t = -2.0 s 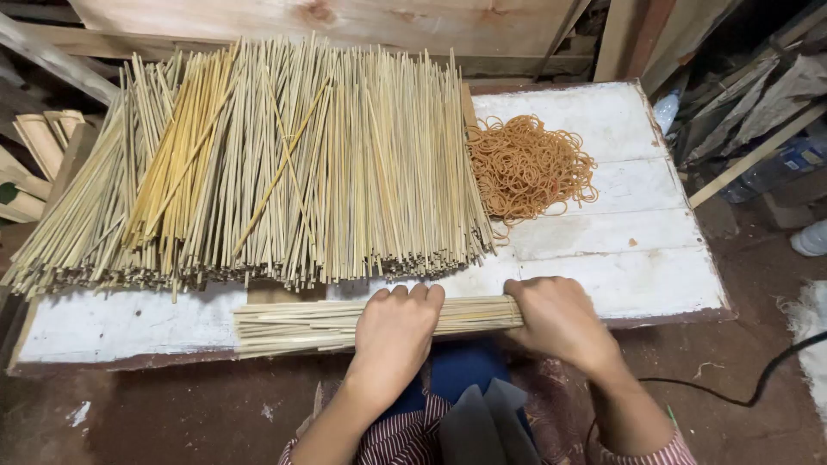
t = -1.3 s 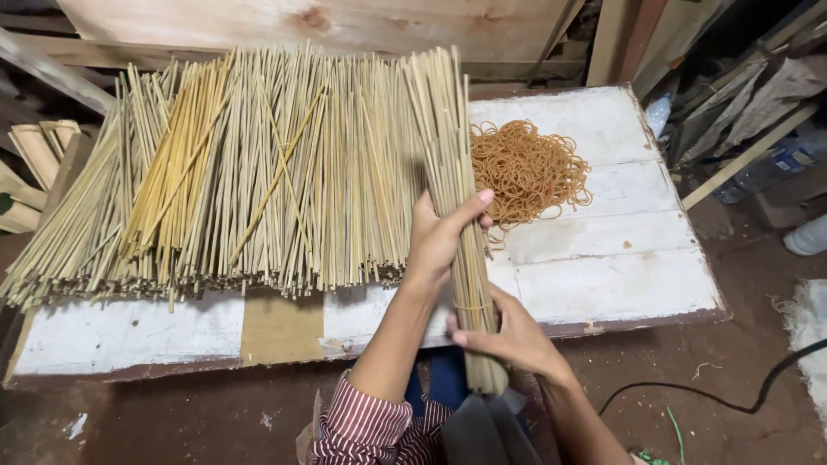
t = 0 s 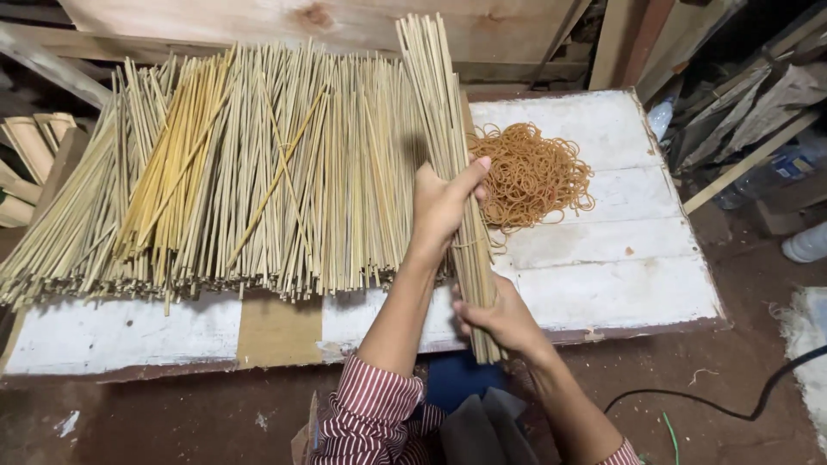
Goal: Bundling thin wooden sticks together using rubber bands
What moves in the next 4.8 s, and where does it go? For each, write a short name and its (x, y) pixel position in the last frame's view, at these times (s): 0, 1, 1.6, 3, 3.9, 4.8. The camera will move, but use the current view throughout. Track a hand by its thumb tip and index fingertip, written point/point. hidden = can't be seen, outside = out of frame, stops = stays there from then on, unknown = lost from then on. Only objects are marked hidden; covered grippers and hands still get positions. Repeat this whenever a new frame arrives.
banded bundle of wooden sticks: (455, 194) (452, 202) (453, 203) (459, 209) (628, 188) (649, 169)
left hand: (483, 168)/(477, 167) (484, 159)/(472, 168) (483, 167)/(464, 175) (482, 185)/(474, 207) (642, 250)/(610, 215) (658, 219)/(640, 201)
right hand: (446, 309)/(453, 297) (448, 316)/(461, 281) (443, 312)/(455, 304) (456, 339)/(458, 327) (630, 248)/(640, 220) (644, 208)/(686, 179)

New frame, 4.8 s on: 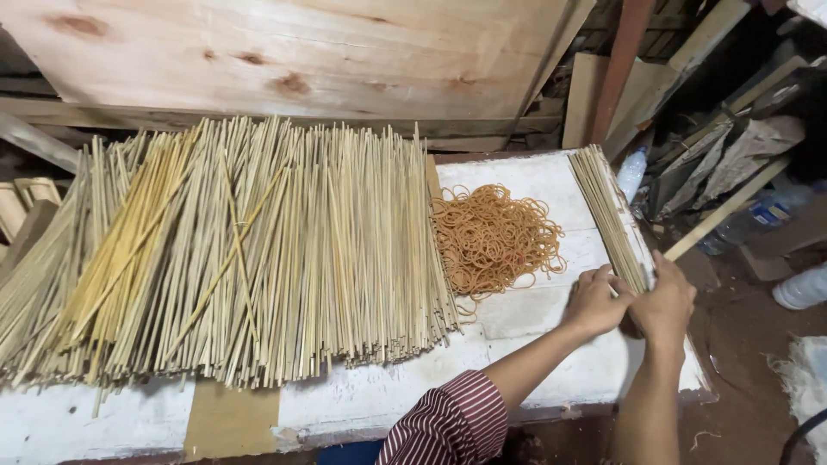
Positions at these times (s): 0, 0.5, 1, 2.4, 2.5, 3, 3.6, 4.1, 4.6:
thin yellow wooden stick: (227, 261) (227, 261) (248, 236) (543, 304) (545, 301) (519, 318) stops
thin pale wooden stick: (239, 252) (239, 252) (243, 237) (545, 304) (545, 301) (538, 310) (526, 324) stops
left hand: (630, 295)/(614, 273) (452, 324)/(457, 313) (238, 296)/(236, 289) (541, 361)/(545, 342) (543, 358)/(546, 343) (463, 325)/(458, 311) (339, 308)/(340, 296) (359, 311)/(355, 294) (367, 307)/(356, 293)
right hand: (618, 280)/(658, 251) (462, 314)/(458, 304) (244, 275)/(257, 275) (552, 330)/(551, 323) (552, 332)/(554, 325) (487, 308)/(485, 296) (365, 296)/(378, 278) (359, 297)/(375, 293) (370, 288)/(389, 274)

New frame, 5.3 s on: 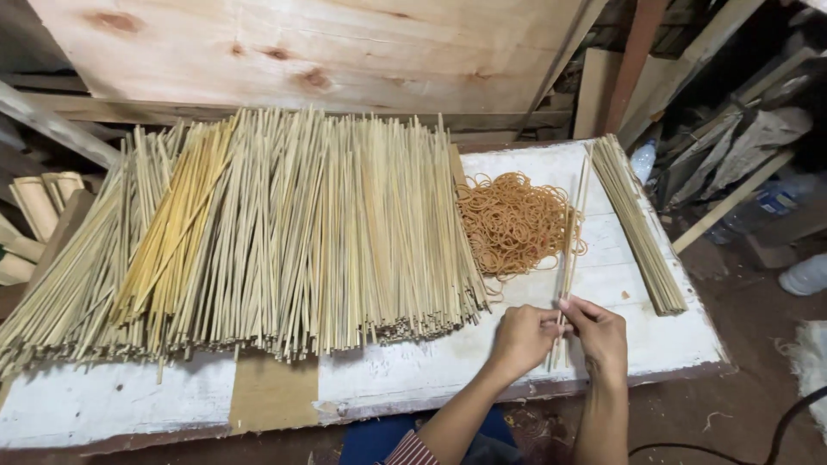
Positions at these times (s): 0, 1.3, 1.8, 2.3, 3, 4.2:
pair of thin wooden sticks: (571, 252) (572, 271) stops
pair of thin wooden sticks: hidden (401, 236) (425, 236) (564, 293) (576, 292) (576, 292)
left hand: (558, 333)/(565, 322) (392, 280)/(397, 276) (432, 278)/(422, 261) (562, 335)/(561, 335) (377, 273)/(376, 265) (382, 280)/(377, 268)
right hand: (558, 301)/(565, 296) (411, 266)/(413, 253) (431, 259)/(434, 252) (568, 320)/(573, 306) (390, 268)/(383, 253) (377, 270)/(398, 256)

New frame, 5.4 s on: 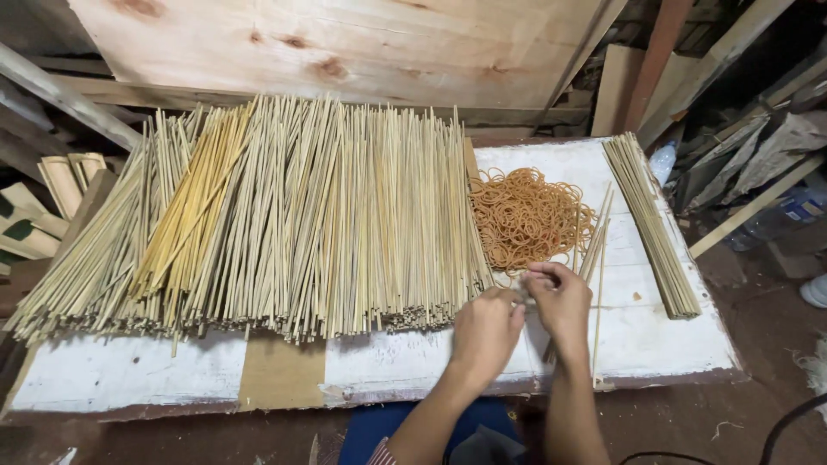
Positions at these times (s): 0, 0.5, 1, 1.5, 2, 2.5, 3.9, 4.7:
pair of thin wooden sticks: hidden hidden (380, 225) (534, 216) (581, 276) (575, 283) (575, 283) hidden
pair of thin wooden sticks: hidden hidden hidden hidden hidden (392, 223) (419, 195) (574, 280)
left hand: (523, 312)/(518, 306) (376, 262)/(376, 251) (378, 265)/(377, 251) (520, 301)/(516, 271) (565, 333)/(563, 306) (383, 259)/(386, 246) (409, 261)/(408, 246) (550, 318)/(553, 304)
right hand: (521, 280)/(526, 268) (384, 257)/(387, 242) (384, 259)/(393, 242) (513, 269)/(524, 249) (569, 306)/(577, 301) (402, 257)/(398, 243) (418, 249)/(421, 236) (555, 303)/(566, 295)

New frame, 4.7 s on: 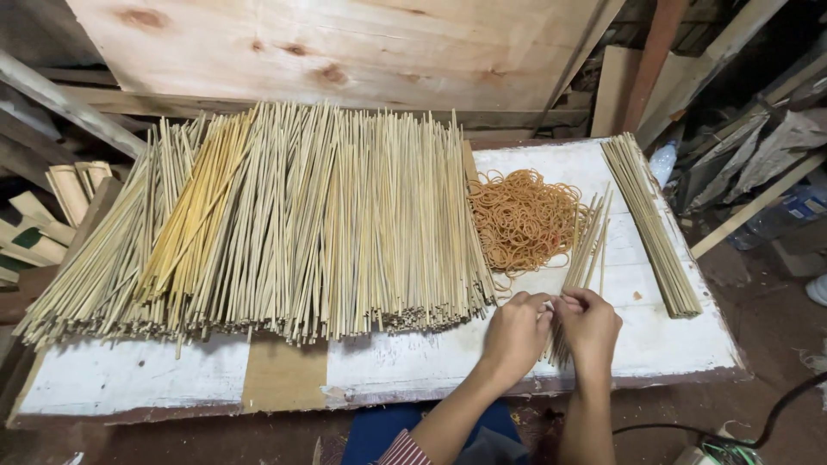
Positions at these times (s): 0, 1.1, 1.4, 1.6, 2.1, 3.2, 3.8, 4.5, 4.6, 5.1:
thin pale wooden stick: hidden (378, 220) (377, 210) (376, 183) (441, 148) (631, 240) (572, 268) hidden hidden hidden
thin pale wooden stick: hidden hidden (340, 218) (335, 198) (439, 154) (510, 235) (514, 230) hidden hidden hidden
pair of thin wooden sticks: hidden hidden hidden hidden hidden hidden hidden (419, 215) (421, 219) (567, 266)
left hand: (548, 316)/(551, 303) (355, 262)/(353, 255) (360, 261)/(359, 253) (352, 254)/(353, 243) (428, 254)/(431, 232) (503, 291)/(500, 290) (507, 298)/(504, 287) (423, 271)/(420, 253) (431, 271)/(423, 253) (556, 317)/(555, 302)
right hand: (554, 301)/(564, 293) (373, 259)/(384, 243) (377, 256)/(390, 236) (375, 241)/(383, 223) (426, 262)/(434, 227) (592, 294)/(610, 279) (504, 272)/(503, 273) (421, 239)/(427, 223) (427, 239)/(429, 222) (560, 290)/(570, 273)

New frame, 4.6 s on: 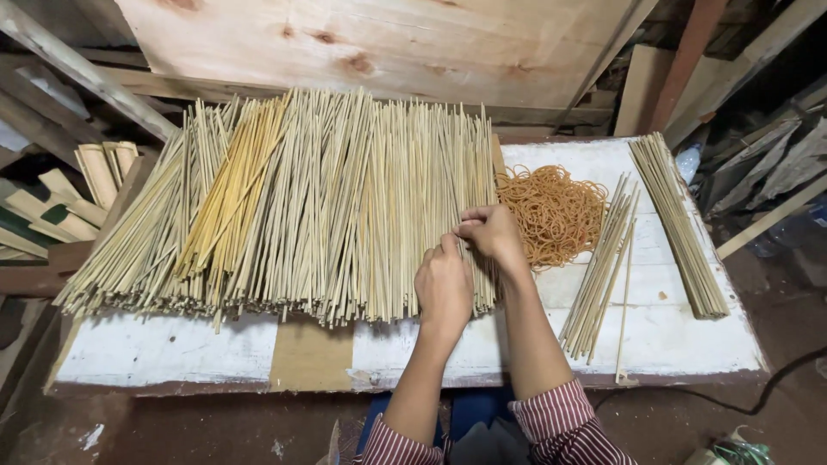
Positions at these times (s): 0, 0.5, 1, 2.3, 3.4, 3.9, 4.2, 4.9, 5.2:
pair of thin wooden sticks: (456, 213) (598, 266) (604, 271) hidden hidden hidden hidden hidden hidden
pair of thin wooden sticks: hidden hidden hidden (407, 215) (599, 284) (599, 281) hidden hidden hidden
left hand: (462, 265)/(455, 247) (585, 317)/(584, 302) (480, 258)/(482, 253) (395, 253)/(403, 240) (584, 334)/(586, 322) (449, 258)/(455, 249) (436, 259)/(436, 249) stops
right hand: (457, 234)/(459, 217) (587, 291)/(598, 275) (495, 252)/(498, 240) (406, 240)/(421, 219) (586, 312)/(599, 299) (463, 258)/(459, 245) (447, 247)/(446, 238) (450, 248)/(446, 231) (436, 240)/(436, 232)

